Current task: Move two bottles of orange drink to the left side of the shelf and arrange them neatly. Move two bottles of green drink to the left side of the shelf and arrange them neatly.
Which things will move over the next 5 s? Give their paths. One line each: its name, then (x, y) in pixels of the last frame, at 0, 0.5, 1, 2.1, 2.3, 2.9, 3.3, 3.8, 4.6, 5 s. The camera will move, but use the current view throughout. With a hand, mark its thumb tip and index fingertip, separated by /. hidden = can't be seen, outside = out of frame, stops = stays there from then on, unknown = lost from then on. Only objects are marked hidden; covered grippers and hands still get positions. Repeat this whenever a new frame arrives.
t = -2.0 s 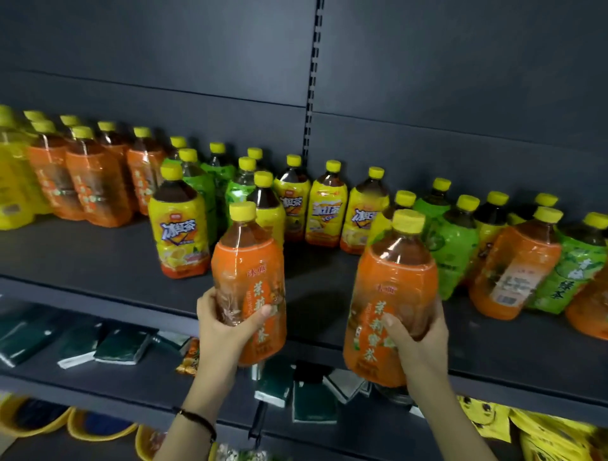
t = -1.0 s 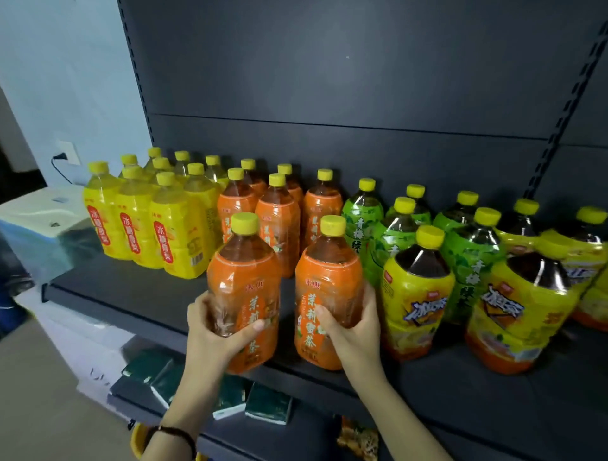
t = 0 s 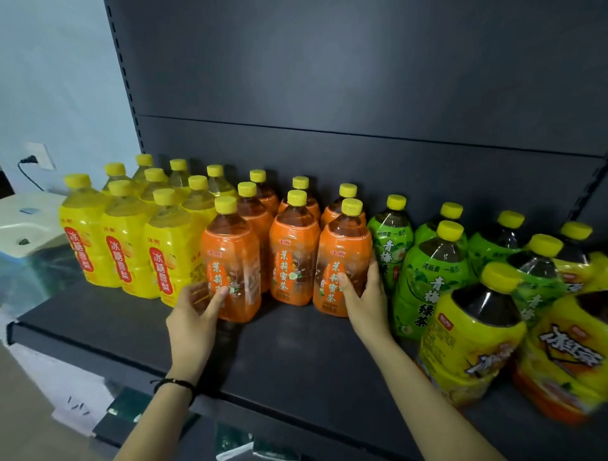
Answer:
orange tea bottle: (343, 259) (345, 246) stops
left hand: (226, 287)/(207, 285) (278, 363)/(274, 362) outside outside outside outside outside outside unknown
right hand: (337, 272)/(369, 252) (381, 387)/(381, 377) outside outside outside outside outside outside unknown

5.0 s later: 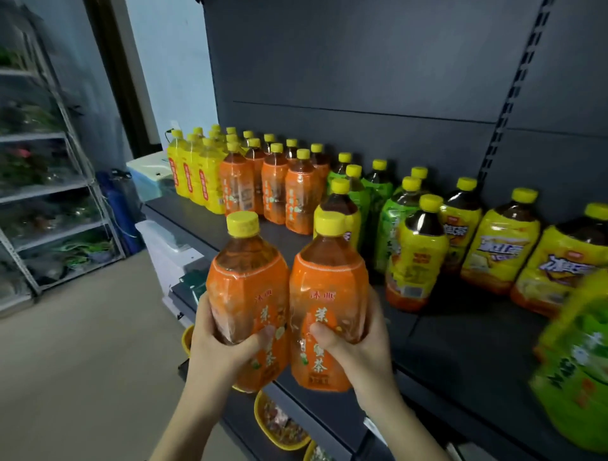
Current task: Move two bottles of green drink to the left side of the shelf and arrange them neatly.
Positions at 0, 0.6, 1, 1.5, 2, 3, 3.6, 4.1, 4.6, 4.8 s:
orange tea bottle: (237, 183) (237, 183) (237, 183) (236, 181) (236, 182) (236, 202) stops
orange tea bottle: (248, 304) (227, 211) (255, 194) (255, 190) (254, 196) stops
orange tea bottle: (329, 304) (272, 223) (289, 209) (279, 197) (284, 202) stops
yellow iced tea bottle: (339, 207) (339, 207) (339, 207) (339, 207) (339, 207) (339, 207) (333, 229) (356, 238) (362, 240) (377, 242)
yellow iced tea bottle: (417, 255) (417, 255) (417, 255) (417, 255) (417, 255) (417, 255) (415, 255) (449, 266) (432, 242) (424, 232)
left hand: (275, 338)/(243, 285) (239, 229)/(226, 206) (257, 208)/(240, 186) (240, 193)/(224, 187) (239, 199)/(224, 186) (302, 280)/(308, 270) (335, 258)/(320, 213) (360, 267)/(348, 223) (366, 268)/(352, 224) (382, 274)/(365, 224)
right hand: (316, 334)/(347, 274) (250, 233)/(286, 205) (263, 216)/(301, 200) (253, 200)/(285, 196) (257, 208)/(288, 197) (366, 331)/(386, 323) (386, 267)/(441, 254) (424, 272)/(482, 264) (426, 255)/(456, 239) (416, 244)/(451, 232)

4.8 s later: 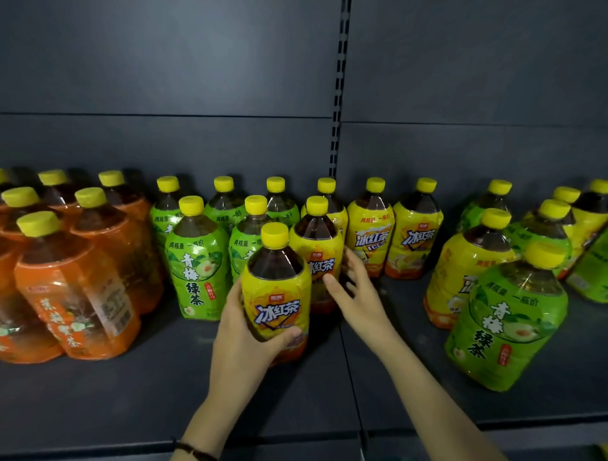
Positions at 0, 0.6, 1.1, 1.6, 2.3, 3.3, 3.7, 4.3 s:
yellow iced tea bottle: (276, 293) (385, 283) (379, 253) (391, 253) stops
yellow iced tea bottle: (317, 255) (317, 258) (327, 251) (340, 252) stops
green tea bottle: (506, 318) (506, 318) (506, 318) (506, 318) (504, 317) (543, 337) (468, 352) (182, 335)
green tea bottle: (541, 231) (541, 231) (541, 231) (541, 231) (541, 231) outside (544, 325) (283, 319)
left hand: (306, 335)/(250, 274) (325, 311)/(287, 267) (333, 294)/(300, 263) (329, 316)/(327, 312) (528, 353)/(488, 301) outside/(511, 311) (535, 391)/(420, 321) (212, 359)/(148, 311)
right hand: (321, 275)/(341, 244) (372, 295)/(415, 258) (369, 260)/(403, 233) (400, 312)/(398, 302) (567, 321)/(570, 302) (579, 337)/(606, 278) (507, 347)/(521, 282) (273, 346)/(311, 278)

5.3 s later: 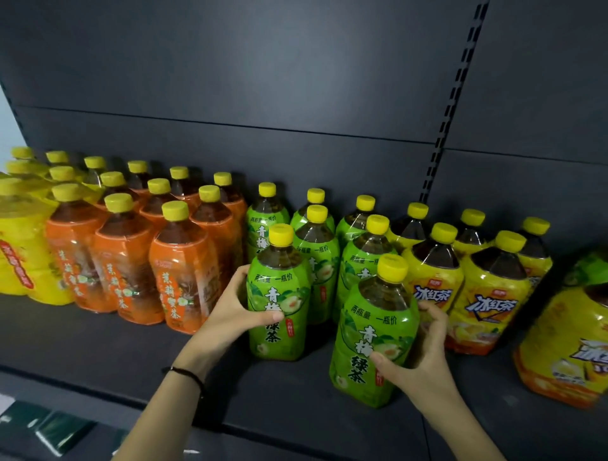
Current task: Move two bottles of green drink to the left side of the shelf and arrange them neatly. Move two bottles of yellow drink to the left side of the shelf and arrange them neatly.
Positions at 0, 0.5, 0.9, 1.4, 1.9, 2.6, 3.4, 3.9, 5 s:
green tea bottle: (279, 295) (253, 278) (263, 253) stops
green tea bottle: (374, 333) (372, 332) (370, 332) (310, 306) (247, 288) (236, 287) stops
yellow iced tea bottle with ICE label: (570, 342) (570, 342) (570, 342) (570, 342) (570, 342) (570, 342) (570, 342) (556, 314) (559, 303)
left hand: (287, 321)/(270, 269) (269, 306)/(230, 268) (279, 288)/(255, 248) (210, 296)/(148, 264) (211, 301)/(150, 269) (279, 362)/(278, 354) (529, 429)/(495, 385) (527, 424)/(487, 400) outside
right hand: (365, 374)/(407, 302) (359, 361)/(404, 308) (363, 368)/(402, 308) (300, 334)/(336, 276) (235, 303)/(280, 254) (364, 351)/(361, 341) outside (555, 341)/(576, 305) outside

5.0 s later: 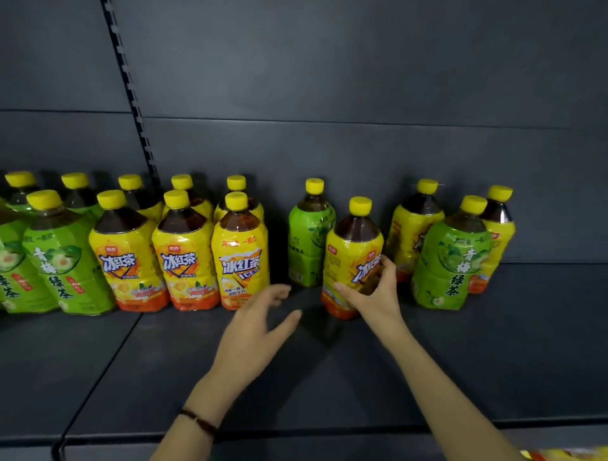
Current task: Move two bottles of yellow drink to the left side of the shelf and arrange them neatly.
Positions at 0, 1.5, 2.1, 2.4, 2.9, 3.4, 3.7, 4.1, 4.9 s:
yellow iced tea bottle: (351, 259) (354, 260) (358, 276) (298, 293) (119, 303) (79, 291) (90, 289) (106, 284) (105, 285)
yellow iced tea bottle: (491, 238) (520, 267) (508, 298) (383, 305) (205, 299) (162, 290) (154, 287) (179, 283) (176, 284)
left hand: (301, 312)/(292, 287) (376, 274)/(327, 232) (380, 291)/(333, 241) (317, 305)/(272, 253) (136, 321)/(97, 262) (94, 307)/(59, 247) (101, 317)/(76, 271) (106, 310)/(103, 272) (111, 356)/(109, 361)
right hand: (333, 286)/(371, 253) (531, 273)/(544, 275) (525, 311)/(509, 278) (383, 320)/(394, 277) (189, 307)/(235, 269) (147, 300)/(203, 263) (139, 309)/(189, 270) (162, 315)/(211, 270) (233, 316)/(230, 313)

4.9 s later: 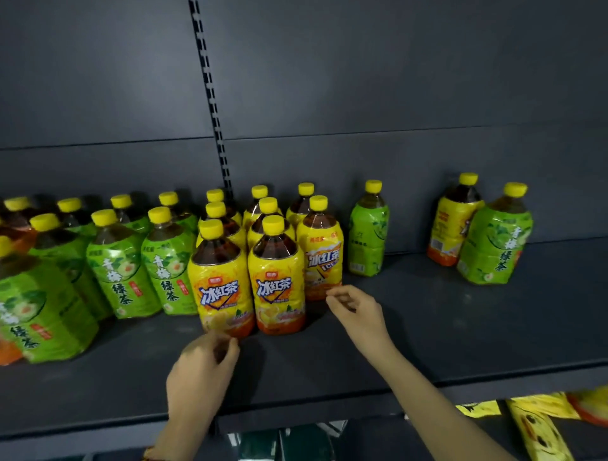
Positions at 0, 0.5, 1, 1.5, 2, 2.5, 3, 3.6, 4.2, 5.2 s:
green tea bottle: (495, 236) (495, 236) (491, 237) (449, 270) (366, 272) (353, 269) (351, 269) (365, 312) (138, 342) (111, 296)
green tea bottle: (368, 230) (368, 230) (368, 230) (368, 230) (368, 230) (372, 235) (416, 257) (440, 293) (223, 336) (146, 307)
left hand: (233, 342)/(232, 347) (409, 335)/(388, 317) (418, 332)/(388, 307) (467, 326)/(410, 271) (415, 300)/(352, 267) (399, 294)/(338, 265) (393, 297)/(343, 266) (415, 347)/(344, 303) (174, 388)/(101, 336) (86, 337)/(57, 320)
right hand: (328, 301)/(326, 298) (455, 287)/(462, 275) (496, 245)/(504, 225) (454, 288)/(473, 245) (411, 233)/(406, 225) (377, 222)/(369, 207) (418, 253)/(419, 224) (455, 301)/(445, 251) (202, 349)/(232, 281) (99, 317)/(171, 279)

